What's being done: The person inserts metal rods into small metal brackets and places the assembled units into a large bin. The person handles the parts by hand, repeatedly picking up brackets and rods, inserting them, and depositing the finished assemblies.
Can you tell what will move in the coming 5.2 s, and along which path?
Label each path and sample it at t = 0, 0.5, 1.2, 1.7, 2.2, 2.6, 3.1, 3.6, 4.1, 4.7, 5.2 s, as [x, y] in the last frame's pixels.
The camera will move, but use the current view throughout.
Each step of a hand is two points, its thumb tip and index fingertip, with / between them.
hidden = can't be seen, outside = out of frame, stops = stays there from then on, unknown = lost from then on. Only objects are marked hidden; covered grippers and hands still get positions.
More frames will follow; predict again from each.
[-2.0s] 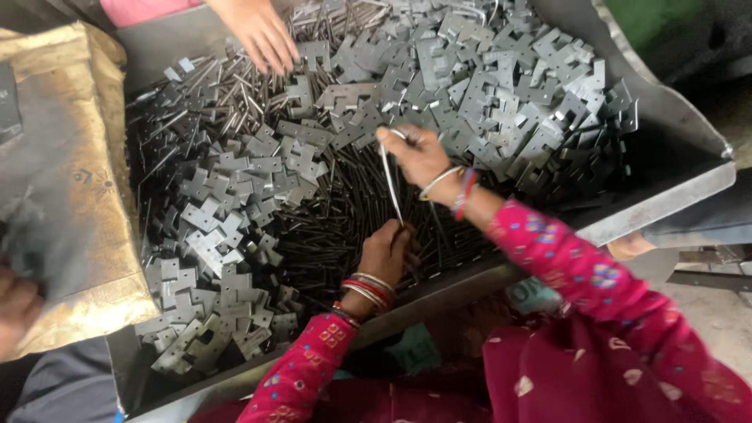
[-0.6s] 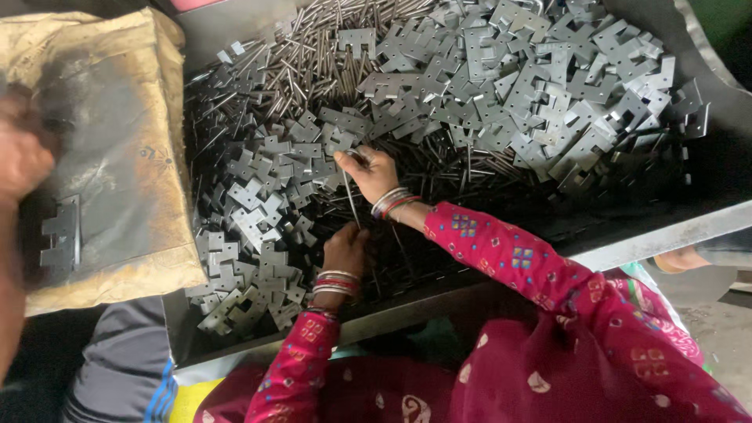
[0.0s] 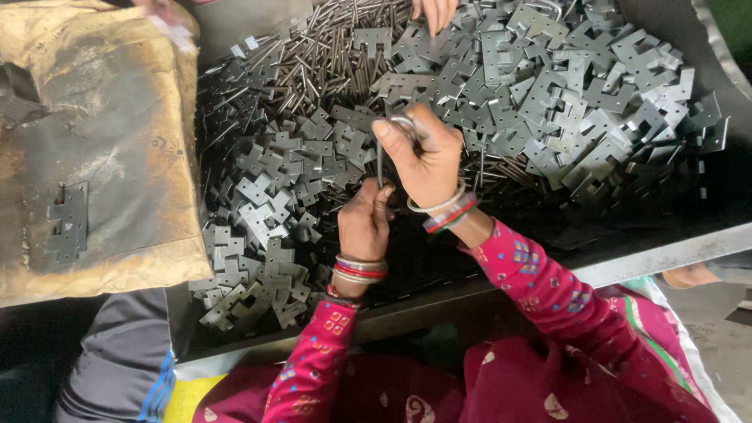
U-shaped wire rake: [381, 159] [338, 197] [352, 149] [380, 177] [406, 236] [420, 240] [432, 185] [393, 250] [340, 256] [484, 223] [387, 266]
left hand: [389, 184]/[388, 188] [346, 232]/[343, 235] [357, 174]/[356, 178] [400, 204]/[398, 199] [419, 260]/[398, 214] [411, 247]/[428, 225] [420, 199]/[412, 162] [360, 276]/[365, 238] [303, 278]/[315, 233] [468, 225]/[476, 193] [344, 274]/[372, 241]
right hand: [382, 122]/[398, 137] [332, 166]/[333, 172] [359, 139]/[361, 148] [372, 156]/[389, 165] [398, 323]/[430, 281] [398, 372]/[413, 334] [540, 231]/[547, 216] [551, 224]/[567, 208] [553, 227]/[567, 212] [573, 224]/[583, 214] [562, 229]/[574, 219]

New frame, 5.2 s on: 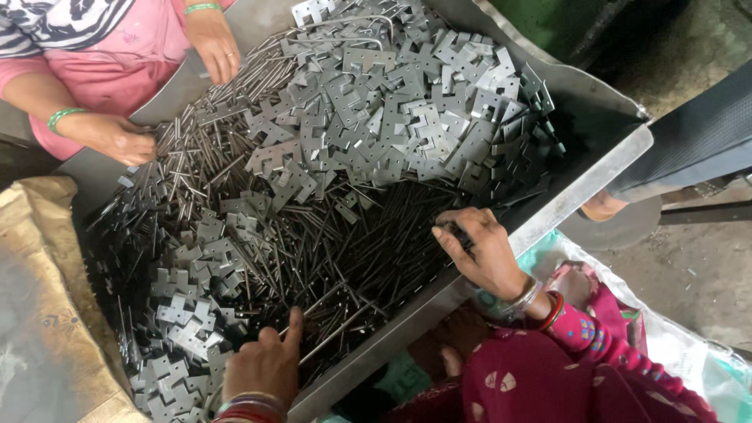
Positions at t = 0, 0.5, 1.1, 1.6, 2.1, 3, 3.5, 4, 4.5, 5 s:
U-shaped wire rake: [317, 331] [384, 182] [434, 135] [353, 239] [321, 251] [170, 412] [226, 379] [262, 328] [318, 186] [358, 204]
left hand: [276, 360]/[294, 314] [373, 210]/[350, 178] [416, 164]/[403, 130] [328, 285]/[325, 235] [344, 257]/[363, 245] outside outside [253, 363]/[228, 357] [243, 351]/[230, 336] [213, 314]/[219, 306]
right hand: [437, 236]/[444, 223] [452, 228]/[454, 215] [452, 225]/[452, 212] [444, 235]/[447, 223] [404, 265]/[402, 259] [211, 389]/[167, 402] [300, 301]/[245, 315] [343, 296]/[308, 268] [372, 203]/[370, 162] [312, 254]/[319, 231]

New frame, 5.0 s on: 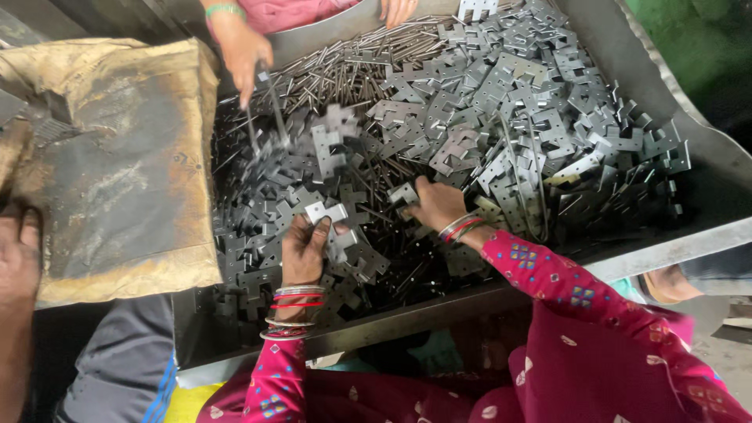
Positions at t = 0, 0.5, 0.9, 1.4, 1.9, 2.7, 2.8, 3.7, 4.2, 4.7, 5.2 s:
notched steel hinge leaf: [328, 216] [333, 228] [332, 227] [375, 221] [86, 170] [110, 203] [110, 203] [110, 203] hidden hidden hidden
notched steel hinge leaf: [404, 197] [424, 181] [429, 174] [382, 221] [95, 173] [127, 198] [127, 198] [127, 198] hidden hidden hidden
notched steel hinge leaf: hidden hidden hidden [410, 202] [406, 198] [462, 141] [489, 135] [469, 146] [382, 215] [115, 199] [127, 213]
notched steel hinge leaf: hidden hidden hidden hidden [350, 205] [351, 203] [347, 203] [310, 186] [373, 214] [110, 202] [111, 215]
notched steel hinge leaf: hidden hidden hidden hidden hidden hidden hidden hidden hidden [432, 230] [441, 203]
thin steel hinge pin: hidden hidden hidden hidden hidden hidden hidden [439, 206] [388, 214] hidden hidden
left hand: [324, 219]/[328, 216] [324, 219]/[329, 214] [319, 223]/[326, 221] [384, 242]/[372, 224] [110, 208]/[88, 189] [354, 214]/[334, 207] [351, 211]/[338, 204] [302, 192]/[302, 173] [375, 233]/[372, 210] [110, 220]/[85, 202] [367, 254]/[377, 236]
right hand: [406, 212]/[421, 194] [409, 183]/[407, 191] [408, 183]/[410, 184] [373, 226]/[372, 228] [412, 201]/[427, 197] [476, 154]/[486, 124] [501, 146]/[509, 113] [457, 162]/[453, 164] [391, 222]/[382, 212] [444, 224]/[437, 216] [468, 181]/[463, 179]

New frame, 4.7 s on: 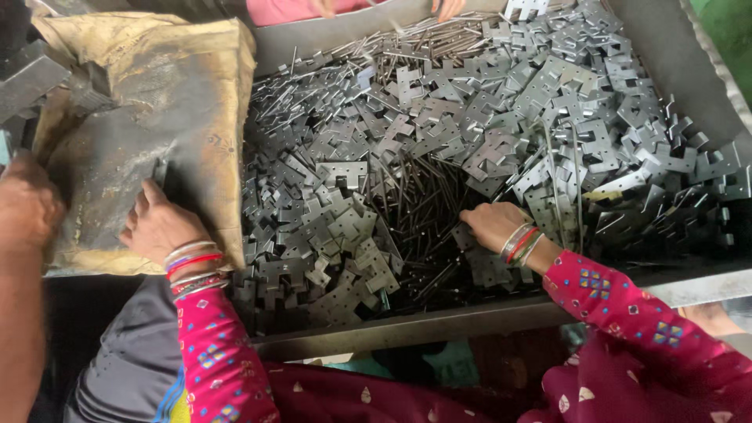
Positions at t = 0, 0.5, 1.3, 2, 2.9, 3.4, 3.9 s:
notched steel hinge leaf: [162, 174] [171, 189] stops
notched steel hinge leaf: [466, 235] [487, 210] [464, 237] [485, 212] [129, 179] [138, 184] [138, 184]
notched steel hinge leaf: hidden [382, 238] [399, 205] [407, 196] [119, 179] [126, 186] [126, 186]
notched steel hinge leaf: hidden hidden hidden hidden [501, 184] [595, 142] [458, 239]
notched steel hinge leaf: hidden hidden hidden hidden hidden [396, 256] [401, 227]
left hand: [155, 194]/[133, 174] [399, 252]/[410, 235] [383, 211]/[382, 203] [402, 204]/[395, 186] [125, 184]/[106, 174] [388, 259]/[388, 258] [393, 224]/[388, 215]
right hand: [478, 229]/[472, 220] [517, 189]/[511, 186] [464, 254]/[468, 240] [476, 206]/[458, 201] [498, 215]/[486, 213] [640, 120]/[590, 123] [465, 253]/[472, 245]

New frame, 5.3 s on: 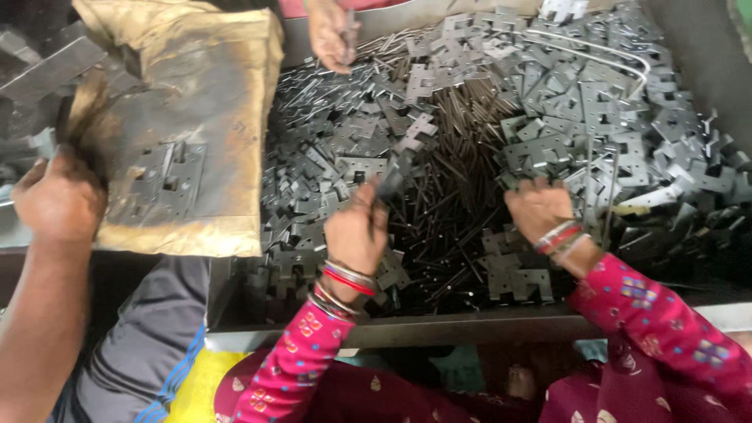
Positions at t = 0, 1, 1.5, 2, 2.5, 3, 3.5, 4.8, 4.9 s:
notched steel hinge leaf: [396, 179] [148, 175] [148, 175] [148, 175] hidden hidden hidden hidden hidden
notched steel hinge leaf: [388, 183] [131, 178] [131, 178] [131, 178] hidden hidden hidden hidden hidden
notched steel hinge leaf: [525, 179] [600, 140] [463, 255] [567, 211] [443, 216] [171, 164] [188, 177] hidden hidden
notched steel hinge leaf: hidden [375, 204] [397, 240] [396, 195] [432, 214] [158, 173] [170, 176] hidden hidden
notched steel hinge leaf: hidden hidden hidden hidden hidden [509, 192] [521, 186] [516, 229] [474, 229]
notched steel hinge leaf: hidden hidden hidden hidden hidden hidden [354, 202] [440, 208] [462, 241]
left hand: [374, 207]/[376, 178] [370, 241]/[376, 234] [392, 241]/[392, 231] [384, 199]/[387, 184] [424, 235]/[426, 212] [181, 185]/[170, 170] [362, 221]/[361, 207] [442, 225]/[434, 207] [475, 261]/[459, 219]
right hand: [519, 205]/[518, 202] [597, 192]/[592, 173] [476, 267]/[486, 258] [552, 197]/[538, 198] [473, 231]/[473, 207] [496, 222]/[492, 211] [531, 189]/[530, 182] [503, 216]/[489, 212] [466, 221]/[453, 222]

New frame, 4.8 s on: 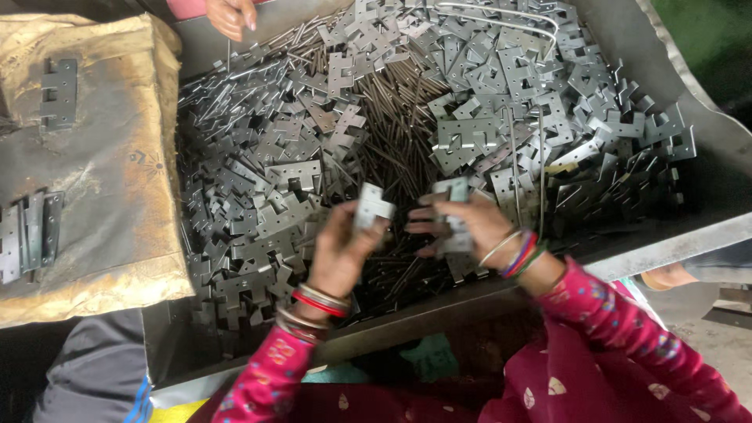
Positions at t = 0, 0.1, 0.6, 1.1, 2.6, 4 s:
notched steel hinge leaf: [454, 215] [414, 223] [237, 167] [81, 224] hidden hidden
notched steel hinge leaf: [372, 209] [400, 240] [230, 176] [58, 230] hidden hidden
notched steel hinge leaf: hidden hidden [466, 194] [458, 190] [434, 217] [87, 223]
notched steel hinge leaf: hidden hidden hidden hidden [385, 214] [64, 228]
left hand: [379, 225]/[369, 207] [419, 257]/[396, 216] [231, 211]/[222, 181] [205, 196]/[177, 185] [393, 230]/[387, 217] [318, 233]/[318, 230]
right hand: [439, 204]/[426, 201] [404, 216]/[394, 218] [482, 214]/[471, 205] [499, 185]/[500, 184] [418, 202]/[403, 208] [558, 130]/[531, 142]

